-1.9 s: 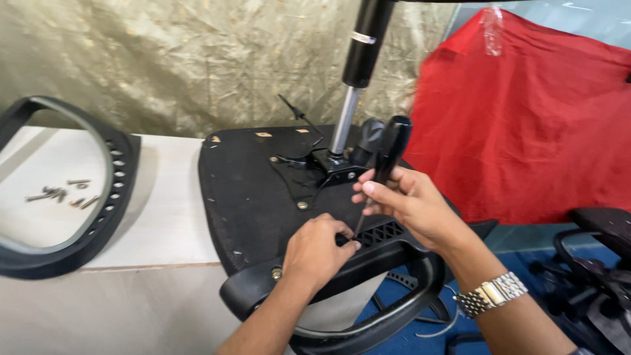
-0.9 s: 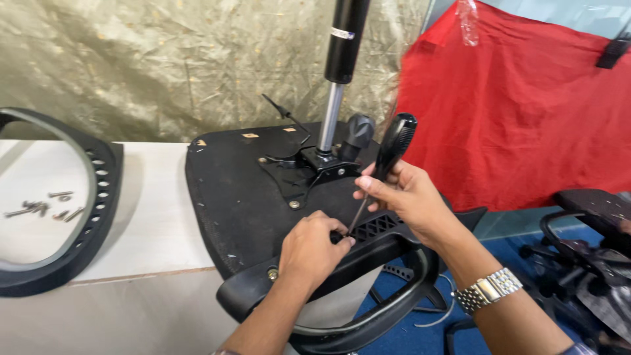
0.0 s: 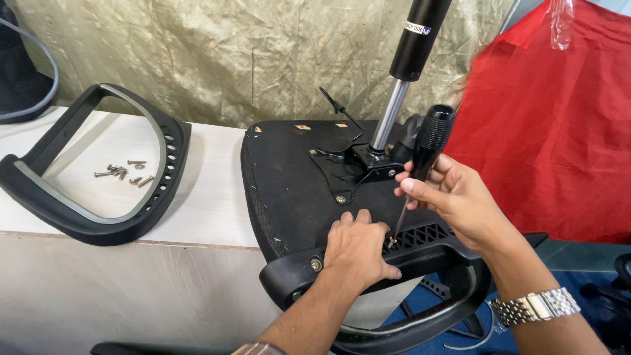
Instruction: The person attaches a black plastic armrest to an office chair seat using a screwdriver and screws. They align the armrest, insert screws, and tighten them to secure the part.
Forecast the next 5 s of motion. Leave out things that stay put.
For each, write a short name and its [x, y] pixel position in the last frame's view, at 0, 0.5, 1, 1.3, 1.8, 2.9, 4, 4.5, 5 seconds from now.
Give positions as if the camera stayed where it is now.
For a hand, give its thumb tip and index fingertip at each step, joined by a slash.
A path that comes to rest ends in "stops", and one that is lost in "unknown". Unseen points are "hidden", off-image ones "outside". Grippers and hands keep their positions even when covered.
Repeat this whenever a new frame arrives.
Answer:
black-handled screwdriver: [421, 166] [408, 161] [410, 163] [410, 161] [416, 160] [416, 162] [390, 170] [394, 163] [392, 159]
small metal screw: [392, 242] [381, 238] [373, 239] [379, 238] [378, 236] hidden hidden hidden hidden
left hand: [396, 279]/[383, 238] [375, 274]/[370, 228] [372, 273]/[362, 228] [381, 247]/[373, 236] [384, 245]/[373, 234] [380, 243]/[370, 233] stops
right hand: [406, 182]/[405, 170] [393, 178]/[393, 165] [394, 178]/[396, 167] [400, 173]/[394, 161] [407, 173]/[398, 160] [401, 179]/[394, 164] [375, 189]/[368, 179] [380, 180]/[376, 171] [378, 177]/[374, 168]

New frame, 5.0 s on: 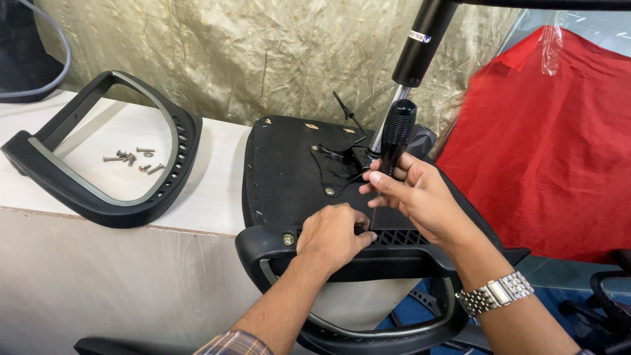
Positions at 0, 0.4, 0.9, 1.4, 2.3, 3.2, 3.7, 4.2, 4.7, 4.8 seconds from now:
black-handled screwdriver: [389, 160] [402, 163] [402, 162] [397, 161] [420, 168] [426, 174] [422, 171] [414, 166] stops
left hand: [372, 241]/[365, 233] [370, 241]/[363, 232] [371, 240]/[364, 230] [371, 240]/[364, 231] [370, 239]/[366, 229] [381, 255]/[366, 223] stops
right hand: [376, 176]/[372, 167] [388, 172]/[384, 167] [388, 172]/[384, 167] [382, 174]/[380, 166] [403, 177]/[399, 170] [396, 182]/[406, 176] [394, 180]/[401, 174] [390, 176]/[399, 172] stops

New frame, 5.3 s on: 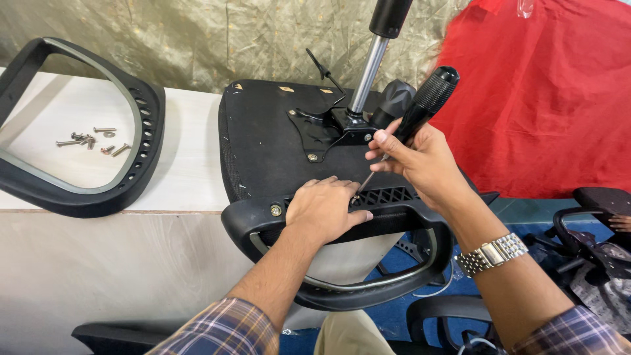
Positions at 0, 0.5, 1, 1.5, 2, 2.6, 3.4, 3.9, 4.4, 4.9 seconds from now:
black-handled screwdriver: [407, 129] [400, 121] [396, 121] [391, 121] [382, 122] [384, 115] [379, 120] [383, 120] [380, 119] [377, 123]
left hand: [369, 219]/[354, 190] [374, 221]/[360, 190] [376, 224]/[361, 194] [352, 203]/[348, 193] [362, 202]/[348, 196] [357, 203]/[345, 195] stops
right hand: [381, 134]/[382, 137] [382, 126]/[377, 129] [377, 126]/[374, 127] [374, 135]/[370, 129] [376, 141]/[364, 122] [380, 130]/[364, 123] [369, 141]/[360, 126] [368, 134]/[364, 123] [376, 137]/[364, 121] [366, 141]/[359, 124]

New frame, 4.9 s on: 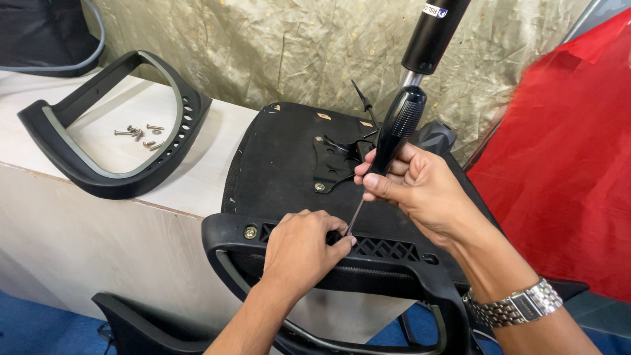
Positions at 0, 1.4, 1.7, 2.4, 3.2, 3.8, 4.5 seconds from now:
black-handled screwdriver: [384, 158] [372, 155] [379, 153] [371, 154] [379, 158] [390, 160] [378, 159]
right hand: [366, 176]/[365, 157] [360, 174]/[355, 155] [365, 175]/[360, 154] [360, 175]/[352, 156] [365, 176]/[360, 152] [380, 179]/[374, 159] [367, 178]/[364, 156]

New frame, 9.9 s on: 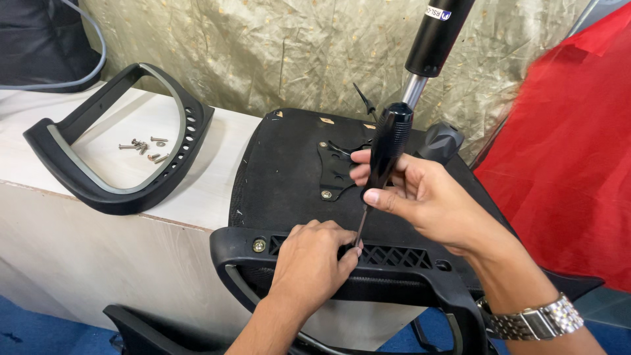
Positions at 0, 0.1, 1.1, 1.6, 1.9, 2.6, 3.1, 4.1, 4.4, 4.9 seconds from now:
right hand: [366, 198]/[356, 165] [368, 195]/[357, 166] [381, 186]/[371, 159] [375, 182]/[365, 157] [376, 188]/[368, 161] [374, 184]/[365, 163] [371, 185]/[372, 164] [373, 185]/[366, 167] [374, 185]/[366, 163] [371, 190]/[371, 167]

